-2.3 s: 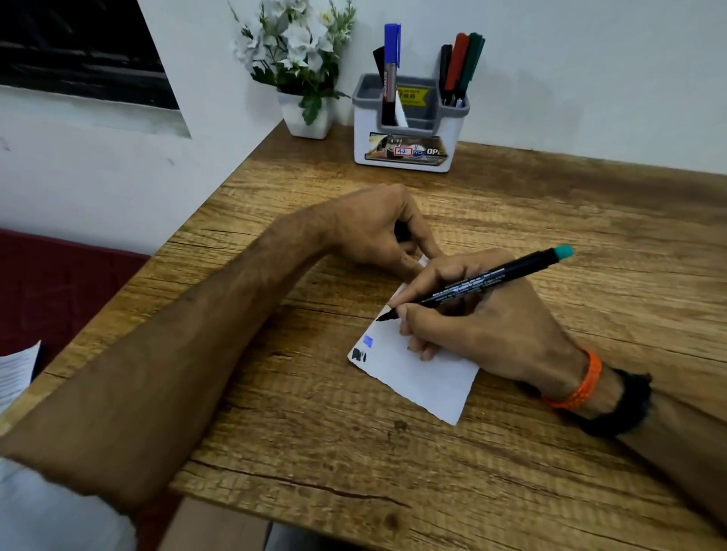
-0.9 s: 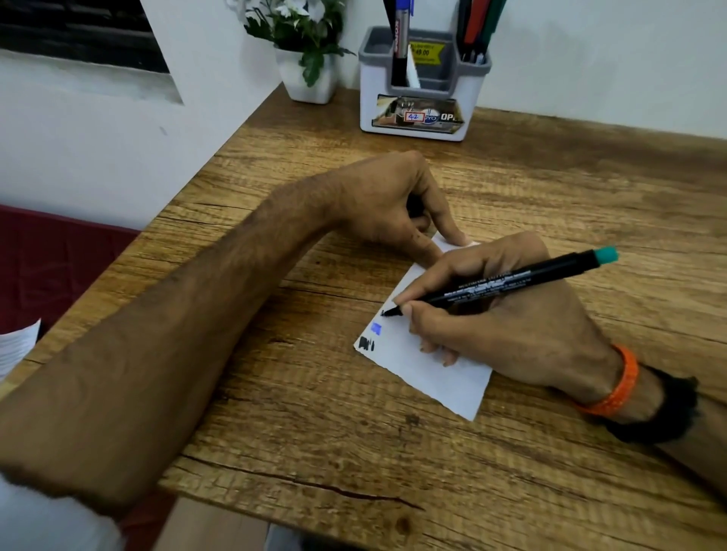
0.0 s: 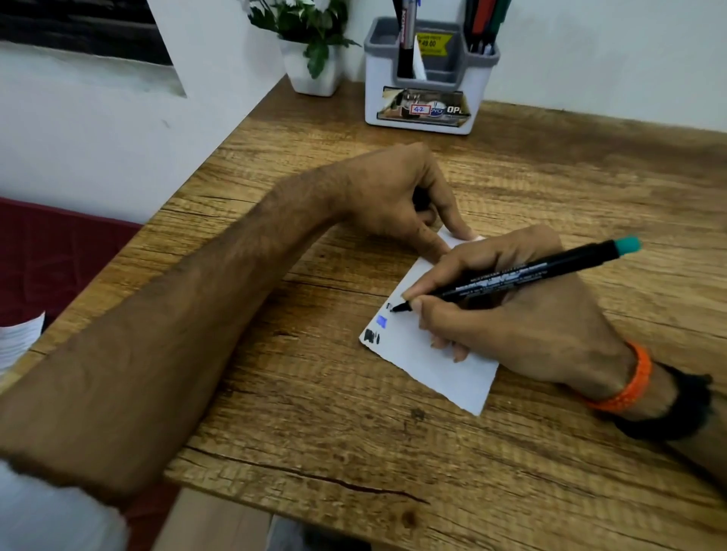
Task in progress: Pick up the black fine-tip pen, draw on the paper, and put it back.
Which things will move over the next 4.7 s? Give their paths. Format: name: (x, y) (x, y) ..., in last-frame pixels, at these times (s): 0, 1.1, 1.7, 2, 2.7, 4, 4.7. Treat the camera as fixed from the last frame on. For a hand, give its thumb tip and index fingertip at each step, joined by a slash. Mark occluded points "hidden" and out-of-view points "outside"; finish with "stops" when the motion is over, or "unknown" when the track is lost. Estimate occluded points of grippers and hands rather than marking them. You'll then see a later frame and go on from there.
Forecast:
black fine-tip pen: (517, 276) (528, 258) (576, 202) (591, 182) (513, 182) (478, 143) (463, 72)
black pen cap: (421, 199) (423, 198) (419, 159) (428, 162) (427, 170) (457, 61) outside
left hand: (456, 263)/(469, 232) (448, 252)/(470, 236) (430, 177)/(446, 162) (437, 180)/(452, 168) (459, 182)/(464, 168) (484, 102)/(443, 58) (418, 117)/(388, 80)
right hand: (409, 299)/(405, 299) (423, 276)/(418, 277) (528, 190)/(476, 187) (537, 166)/(533, 169) (528, 163)/(505, 165) (477, 182)/(523, 35) (449, 84)/outside

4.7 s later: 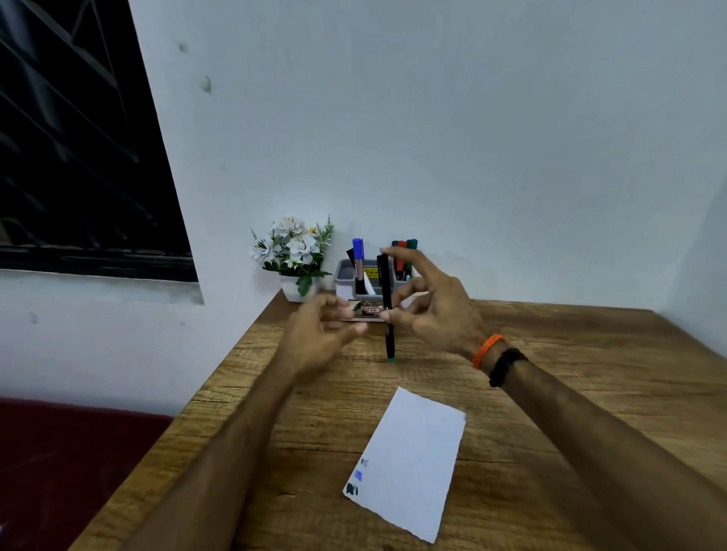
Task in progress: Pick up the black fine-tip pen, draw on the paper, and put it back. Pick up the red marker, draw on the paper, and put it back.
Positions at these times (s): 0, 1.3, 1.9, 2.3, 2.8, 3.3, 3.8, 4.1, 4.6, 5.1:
black fine-tip pen: (387, 308) (352, 268) stops
red marker: (400, 262) (400, 262) (400, 262) (401, 262) (408, 291) (393, 332) (413, 315) (420, 335) (421, 337) (445, 337)
black pen cap: (384, 269) (353, 257) stops
red marker cap: (401, 248) (401, 248) (401, 248) (403, 250) (408, 251) (383, 293) hidden hidden hidden (368, 365)
left hand: (369, 327)/(350, 304) (361, 342)/(346, 327) (394, 345)/(383, 327) (395, 346)/(383, 328) (403, 308)/(387, 288) (397, 317)/(378, 291) (386, 329)/(385, 327) (407, 344)/(413, 359) (410, 343)/(420, 355) (407, 395)/(406, 375)
right hand: (382, 313)/(383, 248) (371, 256)/(366, 238) (407, 261)/(416, 238) (398, 252)/(404, 239) (405, 237)/(408, 233) (393, 313)/(399, 300) (406, 312)/(407, 312) (392, 316)/(399, 340) (395, 323)/(414, 347) (432, 323)/(405, 329)

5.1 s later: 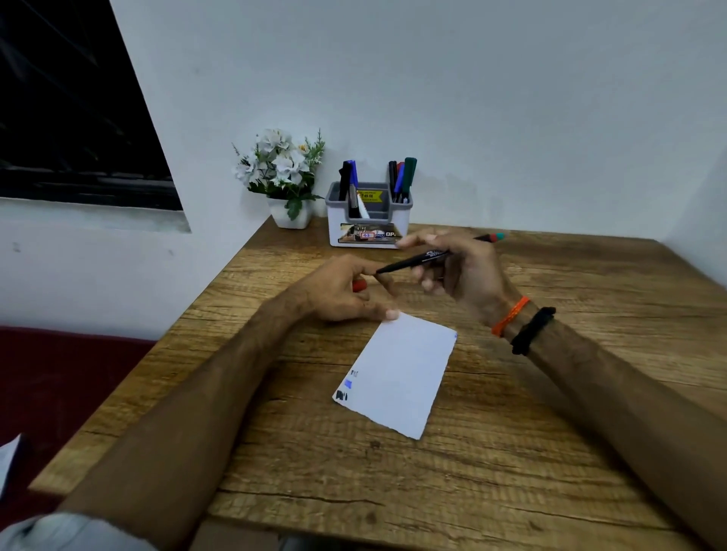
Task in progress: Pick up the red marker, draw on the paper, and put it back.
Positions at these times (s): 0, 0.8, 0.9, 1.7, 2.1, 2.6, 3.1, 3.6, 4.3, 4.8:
red marker: (441, 253) (423, 319) (423, 320) (419, 329) (420, 331) (420, 330) (425, 321) stops
left hand: (398, 313)/(398, 294) (396, 321)/(412, 309) (395, 322)/(406, 312) (389, 325)/(402, 315) (389, 325)/(401, 317) (388, 325)/(400, 317) (392, 325)/(401, 321) (379, 333)/(403, 318) stops
right hand: (428, 239)/(398, 246) (377, 340)/(368, 341) (377, 341)/(370, 344) (373, 348)/(368, 352) (372, 349)/(367, 352) (372, 349)/(367, 353) (373, 340)/(367, 343) (371, 344)/(368, 347) stops

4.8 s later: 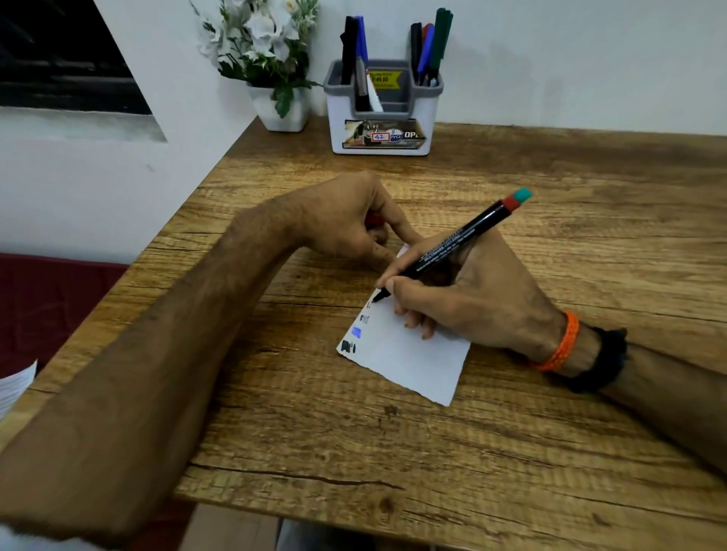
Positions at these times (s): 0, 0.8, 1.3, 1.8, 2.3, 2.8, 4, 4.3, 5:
red marker: (452, 247) (457, 241) (505, 201) (517, 181) (488, 183) (447, 184) (420, 158) (413, 121) outside
red marker cap: (375, 219) (375, 219) (372, 190) (396, 188) (398, 189) (383, 178) (408, 81) (414, 50) outside
left hand: (401, 263)/(432, 245) (398, 263)/(426, 246) (401, 213)/(415, 196) (397, 201)/(411, 188) (406, 198)/(411, 190) (404, 185)/(408, 182) (421, 119)/(374, 71) (374, 128)/(353, 115) (362, 180)/(340, 167)
right hand: (390, 278)/(386, 284) (393, 273)/(388, 279) (443, 207)/(413, 221) (465, 177)/(465, 185) (469, 169)/(448, 178) (469, 169)/(455, 173) (403, 163)/outside (392, 133)/outside outside

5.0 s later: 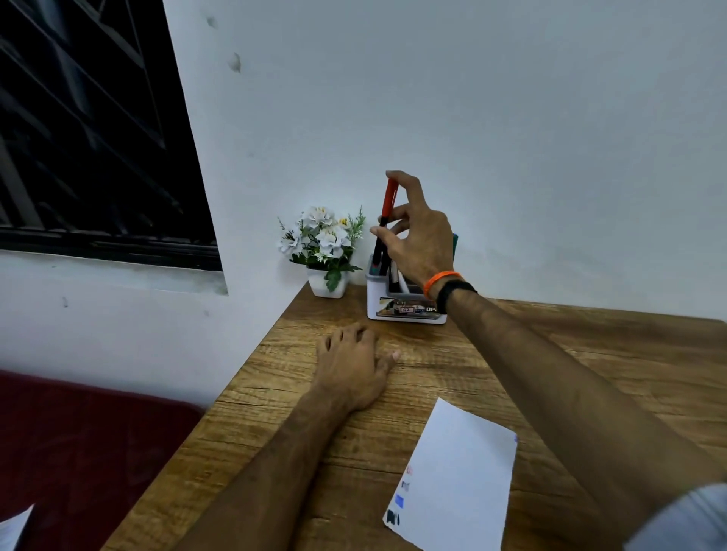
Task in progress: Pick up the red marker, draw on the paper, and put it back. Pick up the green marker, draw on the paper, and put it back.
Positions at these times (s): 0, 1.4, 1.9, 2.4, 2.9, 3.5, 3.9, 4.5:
red marker: (383, 226) (377, 262) stops
green marker: hidden (450, 257) (459, 223) (438, 333) (457, 330) (458, 343) (460, 341) (498, 341)
red marker cap: (390, 198) (378, 253) stops
green marker cap: hidden (453, 246) (474, 192) (419, 318) (420, 337) (415, 355) (415, 352) (406, 369)
left hand: (396, 348)/(376, 332) (420, 349)/(403, 330) (420, 349)/(403, 330) (428, 309)/(428, 319) (427, 345)/(424, 346) (447, 352)/(450, 370) (451, 350)/(459, 359) (452, 401)/(444, 380)
right hand: (371, 227)/(392, 171) (443, 259)/(460, 253) (458, 210)/(469, 212) (426, 339)/(434, 333) (449, 332)/(448, 328) (438, 332)/(444, 351) (439, 330)/(446, 349) (463, 331)/(472, 338)

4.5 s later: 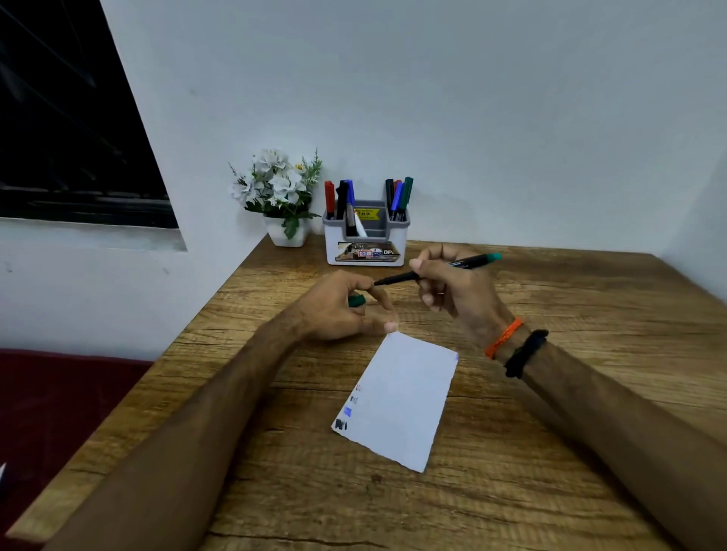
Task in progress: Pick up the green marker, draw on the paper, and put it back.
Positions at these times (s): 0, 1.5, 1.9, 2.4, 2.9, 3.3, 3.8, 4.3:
green marker: (440, 269) (427, 341) (426, 345) (426, 341) (428, 342) (429, 339) (430, 338) (446, 311)
green marker cap: (357, 301) (362, 315) (363, 314) (363, 315) (362, 316) (363, 316) (363, 316) (358, 305)
left hand: (400, 327)/(394, 311) (396, 341)/(404, 334) (393, 342)/(402, 336) (391, 341)/(400, 335) (389, 342)/(401, 335) (391, 342)/(402, 336) (389, 343)/(400, 337) (382, 326)/(396, 310)
right hand: (408, 262)/(416, 267) (377, 361)/(372, 365) (376, 363)/(370, 369) (377, 360)/(371, 365) (378, 361)/(372, 366) (379, 360)/(374, 365) (381, 357)/(375, 363) (395, 321)/(392, 316)

